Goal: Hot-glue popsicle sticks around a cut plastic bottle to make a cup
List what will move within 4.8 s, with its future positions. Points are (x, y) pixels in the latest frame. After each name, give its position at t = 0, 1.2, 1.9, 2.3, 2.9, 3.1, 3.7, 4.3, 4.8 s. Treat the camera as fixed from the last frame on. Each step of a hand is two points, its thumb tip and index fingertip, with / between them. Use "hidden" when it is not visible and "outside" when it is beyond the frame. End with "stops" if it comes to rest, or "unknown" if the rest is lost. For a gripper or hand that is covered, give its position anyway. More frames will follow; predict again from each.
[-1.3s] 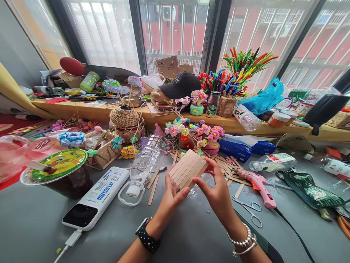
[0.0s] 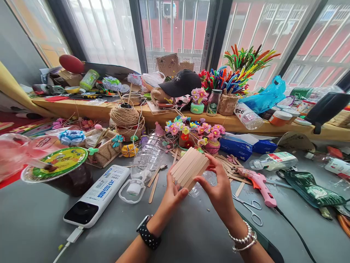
left hand: (184, 185)/(174, 163) (191, 190)/(175, 163) (193, 191)/(174, 163) (193, 192)/(173, 163) (193, 192)/(174, 163) (193, 192)/(174, 164) (194, 191)/(174, 163) (189, 185)/(173, 164) (187, 183)/(170, 164)

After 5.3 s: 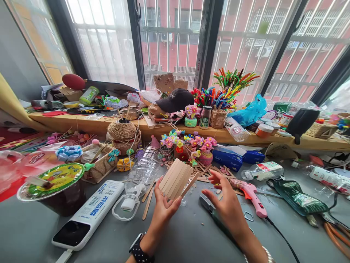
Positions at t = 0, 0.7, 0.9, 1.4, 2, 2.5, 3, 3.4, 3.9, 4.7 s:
cut plastic bottle covered with popsicle sticks: (177, 182) (169, 177) (169, 177) (170, 177) (171, 178) (173, 177) (177, 182) (175, 181) (173, 179) (177, 176)
single wooden popsicle stick: (190, 185) (180, 177) (180, 177) (181, 177) (182, 177) (187, 179) (190, 189) (184, 193) stops
dark green utility knife: (218, 221) (228, 227) (224, 221) (233, 217) (230, 220) (227, 211) stops
left hand: (179, 193)/(162, 176) (172, 187)/(156, 177) (172, 187)/(156, 176) (173, 188)/(157, 176) (173, 188)/(159, 177) (178, 189)/(158, 175) (180, 197)/(161, 173) (179, 194)/(161, 170) (172, 192)/(162, 172) (167, 190)/(167, 182)
right hand: (205, 189)/(210, 172) (229, 235)/(234, 224) (226, 225)/(228, 221) (228, 201)/(223, 215) (225, 212)/(218, 204) (235, 195)/(234, 195) (245, 194)/(254, 196) (250, 193)/(256, 197) (254, 192)/(259, 194) (252, 195)/(259, 192)

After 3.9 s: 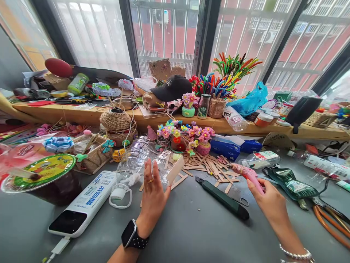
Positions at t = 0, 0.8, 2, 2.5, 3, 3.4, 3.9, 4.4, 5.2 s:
single wooden popsicle stick: (179, 182) (179, 182) (192, 200) (191, 205) stops
pink hot glue gun: (248, 175) (248, 173) (240, 177) (238, 178) (237, 178) (223, 190) (213, 194) (211, 195) (210, 195)
left hand: (168, 181)/(157, 162) (163, 180)/(163, 172) (184, 204)/(196, 197) (186, 199)/(194, 197) (187, 213)/(185, 205) (179, 210)/(178, 207) stops
right hand: (249, 180)/(254, 182) (247, 183)/(253, 180) (240, 186)/(245, 181) (238, 186)/(243, 182) (238, 187)/(243, 183) (227, 200)/(232, 190) (220, 206)/(221, 194) (218, 207)/(219, 195) (218, 207)/(218, 194)

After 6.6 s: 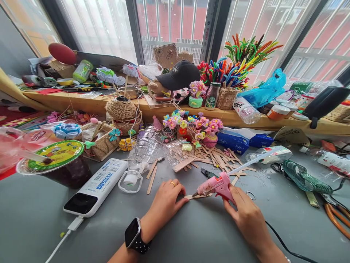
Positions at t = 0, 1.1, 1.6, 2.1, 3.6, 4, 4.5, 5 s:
pink hot glue gun: (218, 186) (222, 184) (221, 185) (223, 185) (226, 184) stops
right hand: (227, 197)/(226, 186) (232, 197)/(228, 184) (232, 197)/(228, 185) (235, 196)/(230, 186) (232, 196)/(233, 185) (232, 197)/(231, 185) (234, 196)/(231, 185) (236, 196)/(232, 185)

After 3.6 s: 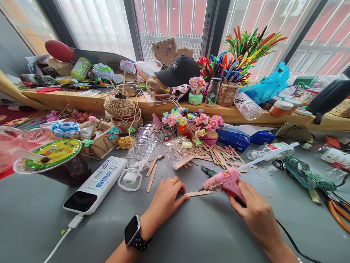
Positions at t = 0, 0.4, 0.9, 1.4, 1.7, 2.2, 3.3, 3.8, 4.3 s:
right hand: (233, 193)/(234, 182) (232, 194)/(231, 183) (235, 194)/(231, 183) (237, 194)/(233, 182) (239, 193)/(233, 182) (241, 193)/(235, 181) (234, 194)/(237, 181) (239, 193)/(237, 181) (239, 194)/(235, 182)

